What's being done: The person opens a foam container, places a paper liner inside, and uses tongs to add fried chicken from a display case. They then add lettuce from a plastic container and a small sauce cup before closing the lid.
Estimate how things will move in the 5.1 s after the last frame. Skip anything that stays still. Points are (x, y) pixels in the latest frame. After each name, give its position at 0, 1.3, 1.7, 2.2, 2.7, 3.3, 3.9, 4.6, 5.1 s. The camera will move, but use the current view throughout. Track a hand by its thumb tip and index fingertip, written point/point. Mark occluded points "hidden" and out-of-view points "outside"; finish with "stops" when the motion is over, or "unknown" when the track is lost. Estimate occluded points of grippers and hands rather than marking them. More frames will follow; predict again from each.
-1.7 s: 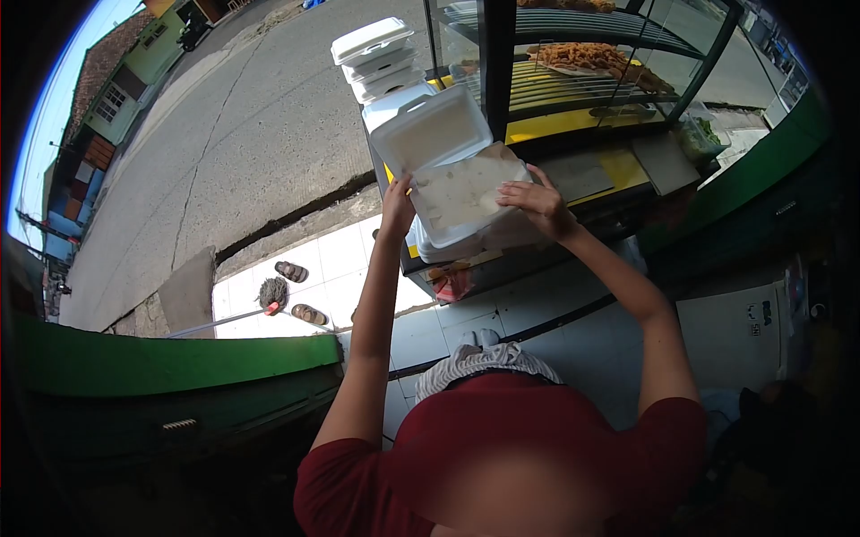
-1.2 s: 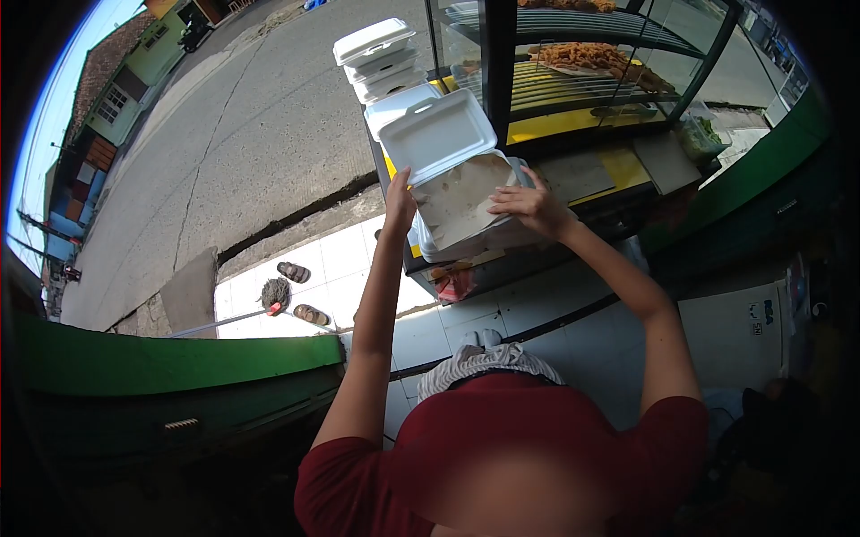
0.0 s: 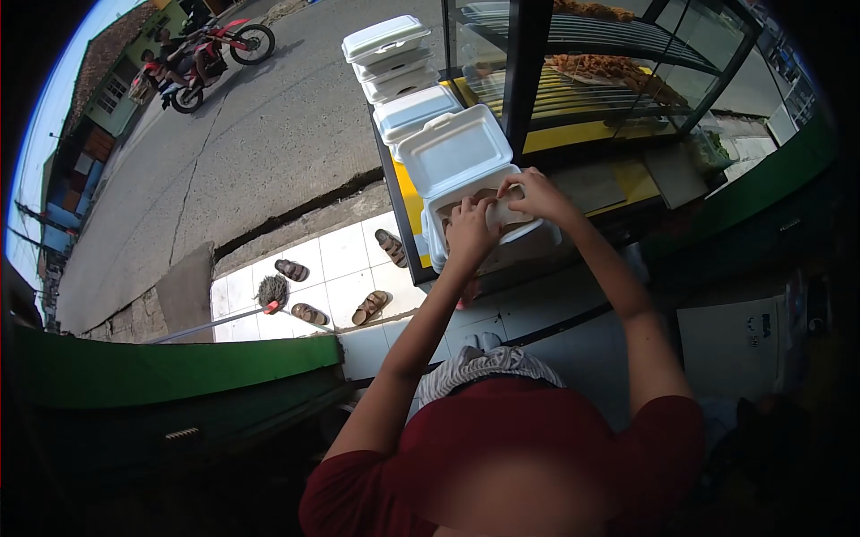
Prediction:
white foam clamshell container: (468, 183) (666, 217) (684, 202) (677, 169) (675, 163) (668, 171) (652, 164) stops
brown paper liner: (494, 212) (663, 246) (685, 232) (685, 197) (687, 191) (683, 197) (666, 191) (660, 191) (667, 190)
sliding glass door panel: (676, 70) (676, 70) (676, 70) (676, 70) (676, 70) (689, 68) (626, 60) (587, 54) (564, 43)
left hand: (499, 226)/(491, 201) (643, 222)/(641, 184) (666, 212)/(657, 173) (662, 183)/(653, 149) (665, 180)/(652, 147) (661, 192)/(646, 164) (639, 180)/(624, 149) (634, 179)/(620, 148) (645, 183)/(628, 157)
right hand: (511, 210)/(501, 192) (679, 249)/(681, 223) (696, 236)/(696, 210) (718, 145)/(714, 132) (715, 101)/(708, 90) (716, 92)/(707, 86) (684, 89)/(672, 79) (678, 111)/(672, 97) (656, 124)/(656, 119)

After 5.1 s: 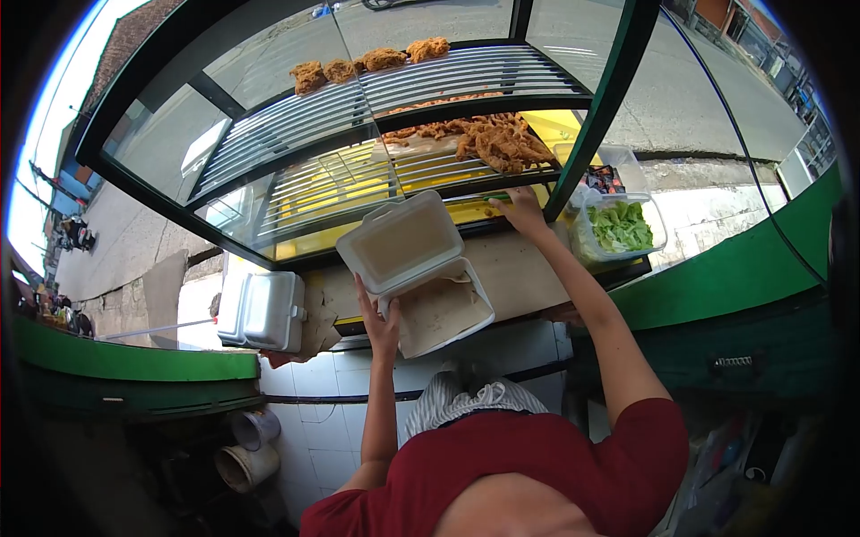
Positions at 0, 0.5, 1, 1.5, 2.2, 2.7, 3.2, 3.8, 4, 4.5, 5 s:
white foam clamshell container: (418, 274) (424, 280) (429, 284) (420, 290) (423, 290) (425, 292) (421, 293) (416, 295) (418, 297) (464, 266) (466, 258)
brown paper liner: (438, 311) (447, 317) (448, 321) (440, 327) (442, 329) (445, 331) (442, 332) (438, 333) (440, 335) (474, 300) (486, 279)
metal tongs with green grips: (492, 199) (498, 210) (525, 251) (515, 245) (568, 187) (553, 186) (553, 182) (534, 165) (535, 166) (548, 199) (520, 288)
fried chicken piece: hidden hidden hidden hidden hidden hidden hidden (492, 159) (489, 162) (495, 198) (463, 287)
left hand: (395, 301)/(356, 274) (401, 310)/(362, 284) (402, 312)/(365, 283) (395, 318)/(357, 288) (396, 316)/(358, 287) (398, 319)/(361, 289) (395, 322)/(357, 292) (394, 326)/(353, 296) (395, 325)/(357, 295) (436, 281)/(411, 249) (435, 269)/(421, 240)
right hand: (493, 200)/(505, 191) (495, 227)/(504, 213) (521, 281)/(530, 254) (523, 272)/(531, 237) (584, 230)/(591, 199) (559, 223)/(566, 195) (567, 223)/(571, 188) (553, 202)/(552, 173) (561, 205)/(558, 175) (585, 244)/(582, 216) (550, 310)/(536, 293)

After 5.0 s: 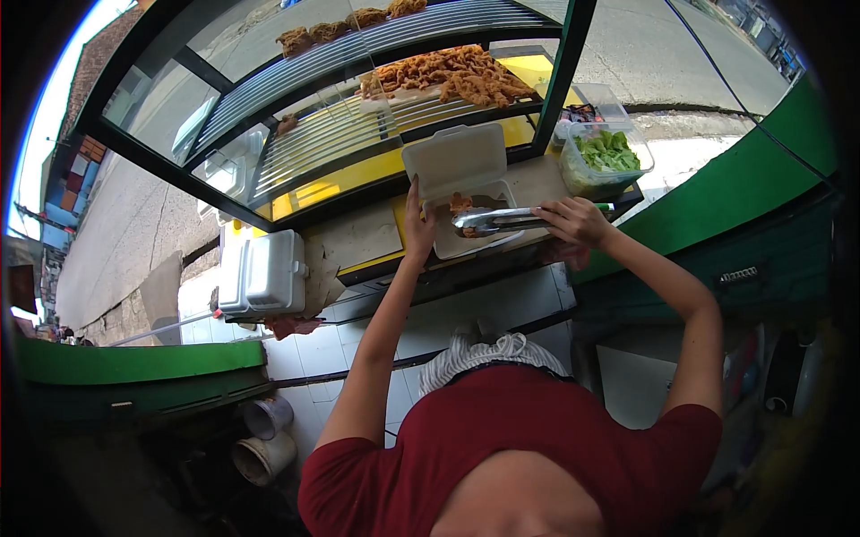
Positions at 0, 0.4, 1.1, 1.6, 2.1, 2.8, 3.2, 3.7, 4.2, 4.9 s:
metal tongs with green grips: (517, 219) (511, 219) (511, 215) (527, 149) (468, 72) (472, 61) (470, 66) (481, 65) (472, 70) (507, 110)
fried chicken piece: (462, 212) (453, 236) stops
fried chicken piece: hidden hidden hidden hidden hidden hidden hidden hidden (426, 68) (446, 109)
right hand: (551, 228)/(535, 209) (536, 230)/(514, 205) (540, 223)/(514, 201) (564, 168)/(550, 139) (471, 88)/(486, 68) (469, 70)/(479, 44) (471, 70)/(470, 51) (484, 72)/(482, 55) (483, 85)/(477, 63) (539, 129)/(526, 104)

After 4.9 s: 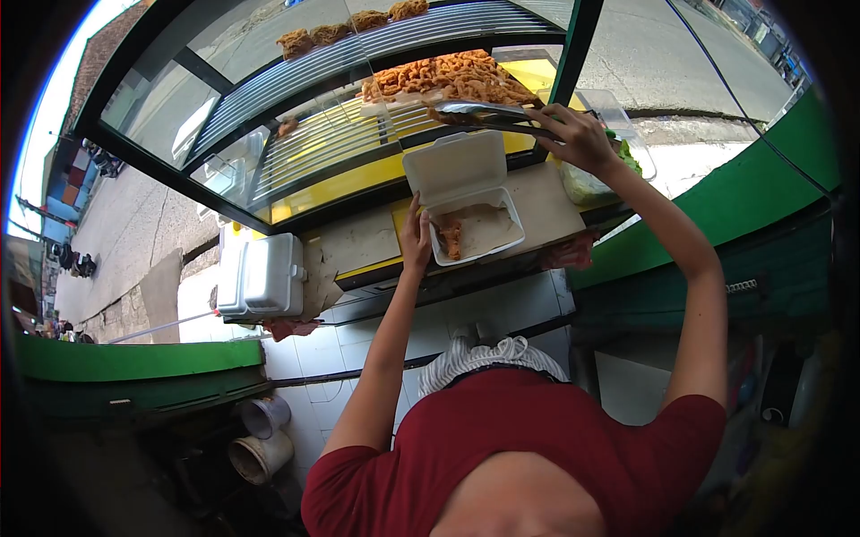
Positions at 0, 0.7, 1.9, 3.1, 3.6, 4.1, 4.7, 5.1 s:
white foam clamshell container: (464, 196) (463, 198) (462, 198) (462, 197) (463, 197) (464, 197) (483, 199) (531, 188)
brown paper liner: (480, 230) (483, 234) (482, 234) (478, 228) (481, 233) (479, 232) (499, 237) (546, 223)
metal tongs with green grips: (508, 118) (498, 197) (522, 200) (503, 146) (507, 192) (522, 202) (656, 162) (638, 161)
fried chicken piece: (450, 238) (450, 243) (448, 243) (448, 242) (448, 244) (449, 242) (465, 244) (517, 233)
fried chicken piece: (446, 115) (458, 219) (453, 221) (451, 217) (450, 218) (455, 221) (477, 220) (526, 208)
left hand: (425, 213)/(418, 193) (411, 216)/(417, 197) (414, 214)/(416, 196) (415, 214)/(416, 196) (415, 215)/(417, 196) (420, 207)/(418, 188) (442, 200)/(439, 177) (493, 184)/(489, 162)
right hand: (541, 138)/(527, 112) (527, 197)/(505, 183) (552, 204)/(536, 186) (534, 163)/(524, 133) (532, 199)/(512, 182) (547, 213)/(527, 185) (672, 185)/(675, 159) (657, 176)/(657, 155)

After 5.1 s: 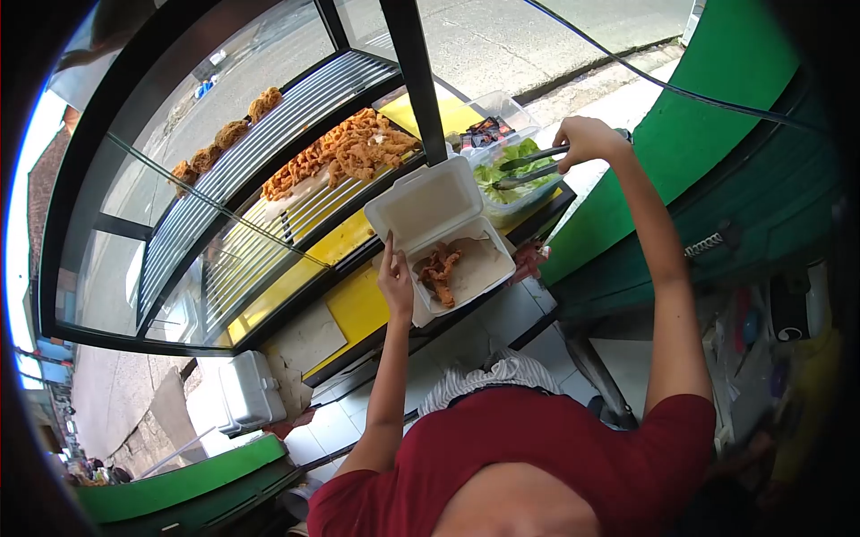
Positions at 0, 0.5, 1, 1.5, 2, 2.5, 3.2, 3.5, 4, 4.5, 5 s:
metal tongs with green grips: (542, 164) (559, 146) (551, 169) (544, 214) (571, 164) (548, 160) (544, 218) (549, 219) (581, 144) (584, 142) (554, 209)
green lettuce leaf: hidden (508, 159) (486, 196) (483, 254) (476, 252) (478, 253) (486, 254) (483, 250) (482, 248) (482, 248) (485, 256)
pale lettuce leaf: hidden hidden hidden hidden hidden (496, 181) (478, 259) (471, 263) stops
green lettuce leaf: hidden hidden hidden hidden hidden hidden hidden hidden hidden (529, 155) (484, 247)
right hand: (566, 173)/(562, 147) (581, 154)/(571, 136) (583, 177)/(566, 157) (564, 218)/(548, 202) (585, 178)/(573, 150) (567, 167)/(556, 149) (571, 224)/(555, 202) (572, 224)/(556, 206) (604, 151)/(596, 127) (601, 152)/(592, 133) (582, 213)/(566, 191)

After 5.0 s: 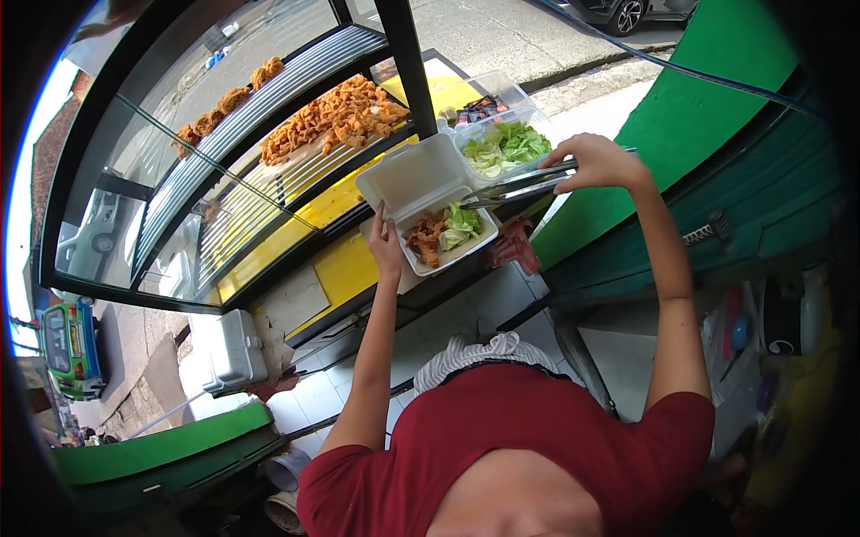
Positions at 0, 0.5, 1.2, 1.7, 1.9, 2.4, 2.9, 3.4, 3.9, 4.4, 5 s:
white foam clamshell container: (427, 204) (428, 203) (426, 204) (427, 204) (421, 209) (329, 289) (316, 284) (317, 284) (339, 285) (378, 250) (414, 219)
brown paper liner: (450, 255) (449, 255) (451, 255) (452, 254) (448, 258) (369, 328) (354, 326) (353, 330) (371, 333) (411, 304) (445, 274)
metal tongs with green grips: (535, 181) (560, 133) (545, 159) (526, 189) (514, 190) (418, 185) (335, 198) (280, 210) hidden hidden hidden
sliding glass door panel: (187, 195) (187, 195) (187, 195) (187, 195) (187, 195) (187, 195) (187, 195) (187, 195) (194, 196) (254, 140) (299, 118)
fried chicken piece: (427, 252) (426, 252) (428, 252) (426, 253) (421, 256) (346, 336) (330, 331) (330, 332) (348, 336) (385, 305) (416, 275)
fried chicken piece: (430, 227) (429, 226) (429, 227) (427, 228) (422, 232) (339, 310) (325, 305) (325, 305) (345, 309) (383, 276) (416, 244)
green lettuce leaf: (462, 215) (459, 229) (460, 228) (456, 232) (452, 237) (368, 304) (352, 303) (353, 303) (375, 306) (417, 276) (451, 247)
small lettuce leaf: hidden hidden (472, 164) (459, 215) (457, 222) (367, 288) (352, 287) (354, 287) (375, 291) (418, 258) (454, 230)
left hand: (389, 218)/(382, 201) (390, 219)/(383, 202) (392, 219)/(382, 202) (389, 221)/(379, 203) (383, 224)/(373, 209) (303, 315)/(291, 303) (290, 309)/(279, 296) (291, 308)/(280, 295) (308, 308)/(298, 293) (341, 271)/(333, 256) (375, 238)/(364, 223)
right hand: (564, 188)/(549, 165) (584, 148)/(577, 120) (574, 171)/(562, 149) (549, 198)/(532, 180) (543, 195)/(525, 174) (440, 196)/(433, 173) (336, 204)/(334, 195) (297, 218)/(278, 217) (225, 242)/(222, 231) (302, 176)/(304, 162) (366, 138)/(361, 126)

